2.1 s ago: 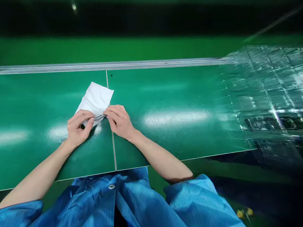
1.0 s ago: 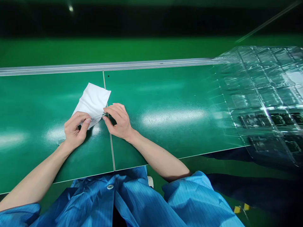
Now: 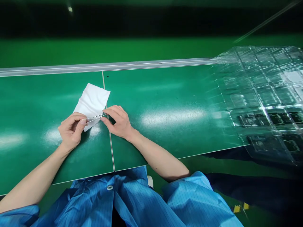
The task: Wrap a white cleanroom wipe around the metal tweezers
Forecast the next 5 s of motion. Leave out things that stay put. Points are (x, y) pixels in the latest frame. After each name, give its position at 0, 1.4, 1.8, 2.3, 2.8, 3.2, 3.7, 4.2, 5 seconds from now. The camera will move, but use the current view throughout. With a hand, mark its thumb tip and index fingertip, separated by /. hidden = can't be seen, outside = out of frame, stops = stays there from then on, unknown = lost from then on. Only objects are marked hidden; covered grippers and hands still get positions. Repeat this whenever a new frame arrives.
white cleanroom wipe: (92, 104) (92, 104) (92, 104) (92, 104) (91, 107) (90, 107) (90, 105) (89, 119) (91, 131)
curved metal tweezers: (99, 116) (97, 120) (98, 120) (97, 120) (106, 106) (109, 102) (108, 100) (108, 116) (112, 151)
left hand: (85, 119)/(87, 122) (86, 118)/(87, 116) (87, 118)/(88, 117) (84, 118)/(86, 117) (70, 109)/(72, 110) (78, 109)/(73, 109) (85, 124)/(86, 123) (84, 144)/(86, 145) (90, 163)/(92, 162)
right hand: (100, 117)/(102, 113) (99, 122)/(97, 121) (99, 122)/(97, 123) (99, 122)/(98, 124) (109, 107)/(108, 113) (112, 104)/(109, 107) (111, 101)/(108, 104) (111, 117)/(109, 119) (117, 156)/(112, 149)

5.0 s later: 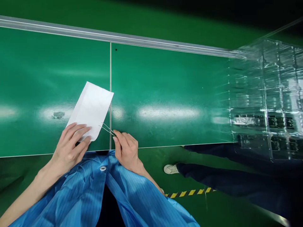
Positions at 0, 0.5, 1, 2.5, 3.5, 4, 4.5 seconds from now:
white cleanroom wipe: (92, 110) (93, 111) (94, 118) (100, 117) (100, 126) (89, 129) (89, 124)
curved metal tweezers: (112, 132) (109, 142) (106, 142) (101, 148) (116, 120) (86, 96) (107, 146)
left hand: (88, 141)/(91, 139) (90, 139)/(93, 138) (92, 143)/(93, 143) (97, 142)/(98, 144) (73, 141)/(75, 142) (62, 136)/(63, 136) (58, 155)/(65, 147)
right hand: (116, 137)/(112, 130) (117, 146)/(110, 140) (114, 143)/(107, 139) (107, 147)/(104, 145) (118, 121)/(115, 125) (99, 98)/(92, 97) (110, 150)/(105, 147)

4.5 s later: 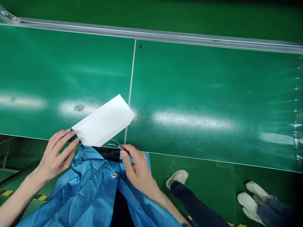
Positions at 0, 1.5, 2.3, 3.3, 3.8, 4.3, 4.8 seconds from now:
white cleanroom wipe: (104, 122) (118, 118) (119, 120) (119, 118) (119, 120) stops
curved metal tweezers: (120, 146) (125, 156) (117, 149) (109, 142) (114, 146) (111, 145) (112, 143)
left hand: (73, 146)/(80, 140) (106, 146)/(109, 145) (109, 149)/(113, 151) (107, 150)/(112, 152) (106, 148)/(110, 150) (107, 150)/(112, 153) (101, 153)/(104, 151)
right hand: (124, 151)/(119, 147) (132, 158)/(131, 156) (123, 153)/(120, 149) (115, 147)/(113, 143) (125, 152)/(123, 149) (121, 149)/(117, 146) (119, 148)/(118, 145)

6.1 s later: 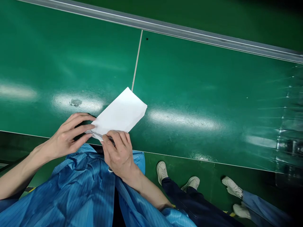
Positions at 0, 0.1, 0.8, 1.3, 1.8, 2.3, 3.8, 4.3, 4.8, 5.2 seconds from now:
white cleanroom wipe: (119, 115) (119, 115) (117, 119) (118, 118) (118, 117) (117, 120) hidden hidden (113, 111) (115, 111)
curved metal tweezers: (100, 136) (100, 136) (101, 143) (103, 142) (103, 143) hidden hidden hidden hidden (115, 167)
left hand: (90, 132)/(95, 127) (86, 129)/(91, 124) (92, 140)/(95, 137) (84, 139)/(83, 124) (86, 138)/(96, 135) (88, 133)/(91, 134) unknown
right hand: (105, 139)/(103, 136) (105, 139)/(103, 137) (106, 144)/(103, 141) (107, 142)/(103, 142) (106, 143)/(104, 140) (107, 146)/(105, 147) (99, 149)/(91, 144) (109, 144)/(109, 140) (116, 141)/(110, 139) (126, 168)/(115, 154)

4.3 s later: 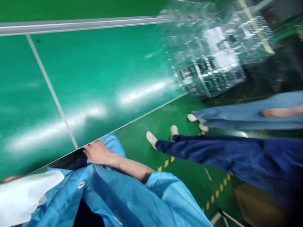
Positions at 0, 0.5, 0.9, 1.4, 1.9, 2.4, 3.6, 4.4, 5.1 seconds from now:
white cleanroom wipe: hidden (53, 119) (55, 119) (35, 117) (39, 117) (41, 119) (36, 118) (36, 119) (40, 116)
curved metal tweezers: hidden hidden (81, 166) (71, 121) (66, 143) (74, 108) (61, 122) (66, 122) (66, 124)
right hand: (81, 151)/(80, 148) (85, 143)/(79, 146) (93, 159)/(74, 155) (73, 122)/(69, 117) (70, 135)/(65, 132) (72, 111)/(73, 111) (69, 113)/(56, 112) (71, 114)/(66, 117) (71, 116)/(65, 117)

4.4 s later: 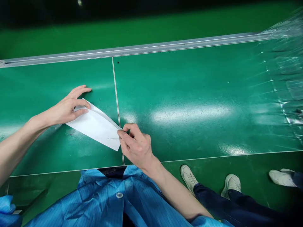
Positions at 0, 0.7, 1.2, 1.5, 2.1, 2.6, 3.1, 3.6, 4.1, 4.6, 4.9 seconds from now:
white cleanroom wipe: (96, 125) (99, 124) (99, 123) (106, 119) (103, 116) (103, 116) (107, 115) (109, 114) (120, 119) (122, 121) (114, 125)
curved metal tweezers: (119, 138) (118, 140) (125, 121) (124, 130) (112, 132) (119, 109) (132, 119) (122, 108) (148, 117) (131, 150) (162, 148)
left hand: (88, 109)/(89, 110) (88, 108)/(87, 110) (92, 102)/(91, 105) (93, 110)/(100, 105) (83, 119)/(90, 118) (86, 101)/(87, 101) (88, 101)/(90, 101) (88, 101)/(90, 103) (111, 93)/(112, 89) (101, 119)/(111, 107) (93, 128)/(102, 122)
right hand: (125, 133)/(119, 133) (125, 134)/(118, 132) (129, 123)/(126, 122) (125, 127)/(123, 120) (121, 132)/(116, 121) (122, 115)/(121, 117) (131, 120)/(127, 115) (120, 117)/(119, 118) (143, 117)/(144, 119) (134, 147)/(132, 138) (160, 142)/(143, 144)

